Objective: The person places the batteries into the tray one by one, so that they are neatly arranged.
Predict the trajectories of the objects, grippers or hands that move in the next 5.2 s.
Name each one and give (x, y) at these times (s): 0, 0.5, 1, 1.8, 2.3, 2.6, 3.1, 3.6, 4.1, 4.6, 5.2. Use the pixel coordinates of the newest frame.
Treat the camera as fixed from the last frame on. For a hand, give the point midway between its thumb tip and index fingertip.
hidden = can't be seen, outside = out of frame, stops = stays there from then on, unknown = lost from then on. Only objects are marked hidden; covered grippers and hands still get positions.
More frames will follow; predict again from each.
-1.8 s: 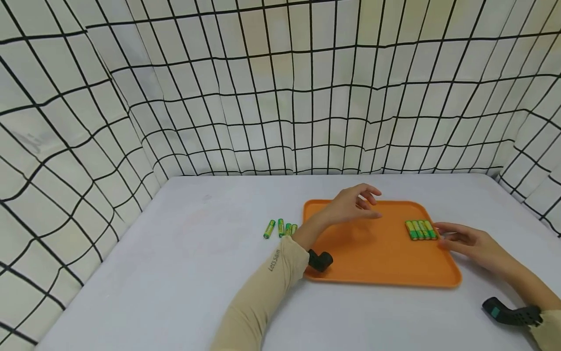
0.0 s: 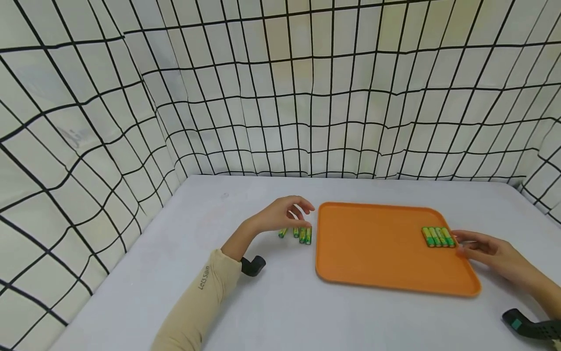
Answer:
green and yellow battery: (283, 232) (283, 232) (285, 228) (285, 227) (284, 225) (286, 221) (301, 215) (321, 210) (347, 211) (365, 208) (398, 212)
left hand: (301, 218) (282, 223) (277, 229) (276, 229) (275, 227) (277, 223) (292, 218) (312, 213) (337, 213) (354, 211) (386, 214)

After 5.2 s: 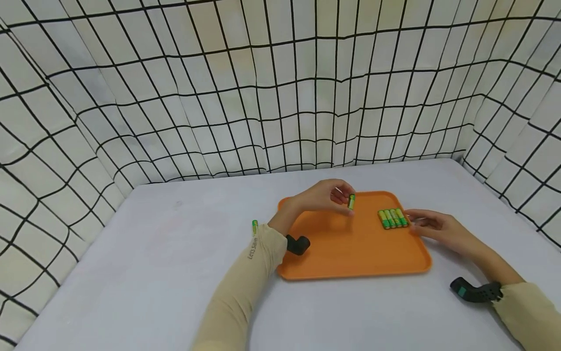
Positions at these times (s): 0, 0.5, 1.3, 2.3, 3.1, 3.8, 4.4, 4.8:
green and yellow battery: (352, 202) (368, 210) (376, 216) stops
left hand: (342, 204) (359, 213) (367, 217) (370, 219) (366, 219) (364, 215) (354, 217) (340, 218)

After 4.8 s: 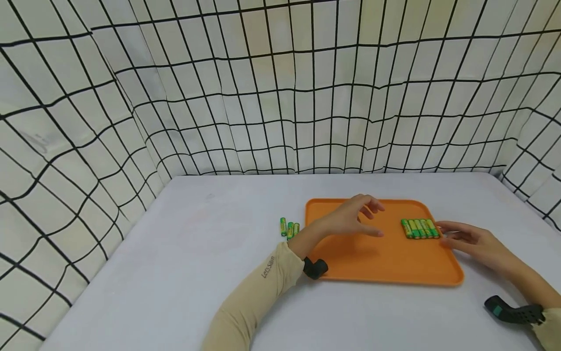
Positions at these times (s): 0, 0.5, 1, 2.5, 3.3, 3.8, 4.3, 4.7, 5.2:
green and yellow battery: (283, 226) (283, 226) hidden (284, 226) (283, 227) (280, 225) (286, 222) (293, 217) (305, 212)
left hand: (371, 222) (348, 221) (317, 222) (274, 227) (274, 228) (271, 226) (276, 223) (283, 219) (295, 214)

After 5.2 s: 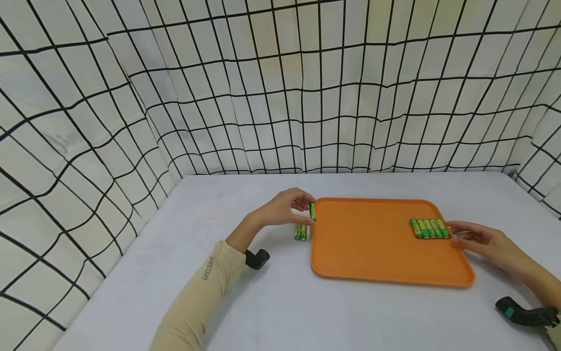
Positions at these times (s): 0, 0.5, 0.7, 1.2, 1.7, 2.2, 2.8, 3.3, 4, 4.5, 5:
green and yellow battery: (312, 211) (330, 206) (340, 205) (365, 204) (389, 208) (401, 211) (415, 220) (412, 225) stops
left hand: (303, 213) (320, 208) (331, 206) (356, 205) (379, 208) (390, 210) (404, 218) (401, 223) stops

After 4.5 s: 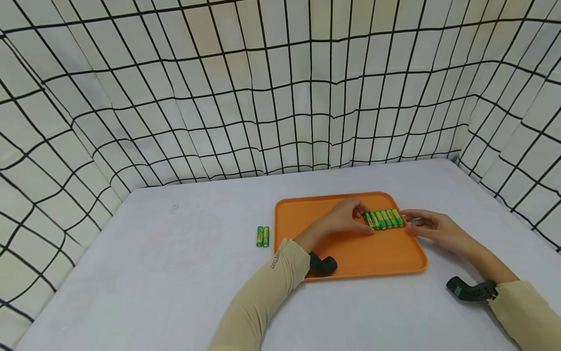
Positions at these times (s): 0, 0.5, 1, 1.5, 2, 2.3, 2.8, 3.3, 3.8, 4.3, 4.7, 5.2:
left hand: (360, 221) (360, 222) (360, 216) (360, 205) (351, 200) (343, 200) (328, 201) (301, 202) (277, 209) (256, 219) (252, 228) (250, 239)

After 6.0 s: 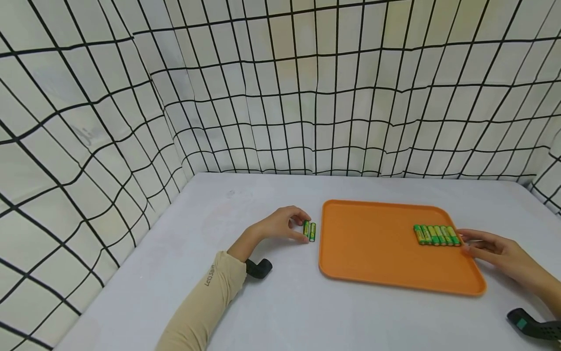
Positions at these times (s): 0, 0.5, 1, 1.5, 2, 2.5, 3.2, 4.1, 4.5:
green and yellow battery: (306, 229) (309, 227) (315, 222) (330, 219) (348, 214) (369, 213) (398, 218) (422, 221) (422, 223)
left hand: (298, 230) (300, 227) (306, 223) (320, 219) (338, 216) (358, 216) (387, 220) (409, 224) (410, 225)

